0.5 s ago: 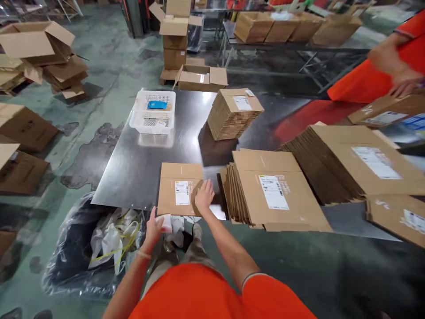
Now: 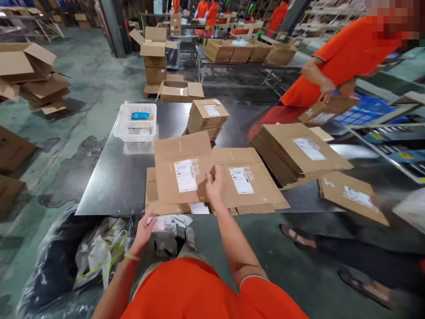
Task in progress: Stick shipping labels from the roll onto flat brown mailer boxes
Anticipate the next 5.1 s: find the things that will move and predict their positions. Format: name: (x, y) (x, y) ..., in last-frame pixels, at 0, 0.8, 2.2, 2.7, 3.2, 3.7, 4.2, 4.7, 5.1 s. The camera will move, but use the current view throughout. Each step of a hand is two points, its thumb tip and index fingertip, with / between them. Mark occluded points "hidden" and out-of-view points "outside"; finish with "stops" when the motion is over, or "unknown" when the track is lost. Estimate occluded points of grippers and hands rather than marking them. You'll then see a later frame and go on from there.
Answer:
flat brown mailer box: (185, 168) (251, 177) (251, 177) (251, 177) hidden hidden hidden hidden hidden
flat brown mailer box: (153, 190) (153, 190) (167, 190) (193, 168) (256, 174) stops
strip of shipping labels: (157, 224) (166, 230) (157, 224) (156, 220) (161, 213) (163, 228) (172, 222) (170, 235) (155, 228)
white shipping label: (185, 175) (251, 178) (251, 178) (251, 178) hidden hidden hidden hidden hidden
white shipping label: hidden (164, 224) (169, 195) (192, 172) (254, 175) stops
white shipping label: hidden hidden hidden hidden hidden hidden (170, 207) (170, 196) (170, 194)
left hand: (158, 217)/(157, 213) (154, 215)/(156, 213) (154, 218)/(151, 210) (155, 214)/(155, 210) (159, 210)/(157, 202) (167, 228)/(163, 220) (176, 223)/(174, 225) (173, 234)/(169, 237) (150, 219)/(149, 214)
right hand: (208, 174)/(213, 166) (168, 224)/(169, 218) (188, 190)/(190, 186) (218, 173)/(223, 163) (169, 220)/(174, 217) (162, 219)/(165, 219) (173, 198)/(173, 200) (169, 188)/(170, 180) (188, 192)/(188, 188)

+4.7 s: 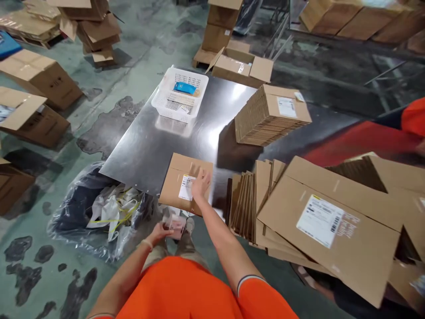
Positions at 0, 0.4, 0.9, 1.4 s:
flat brown mailer box: (187, 183) (187, 185) (195, 179) (319, 215)
strip of shipping labels: (176, 227) (163, 213) (158, 212) (174, 220)
white shipping label: (187, 188) (188, 186) (193, 178) (309, 211)
left hand: (179, 228)/(174, 227) (161, 203)/(162, 197) (162, 201)/(162, 196) (178, 223)/(178, 210)
right hand: (190, 180)/(193, 171) (208, 192)/(209, 187) (216, 189)/(223, 180) (350, 243)/(360, 247)

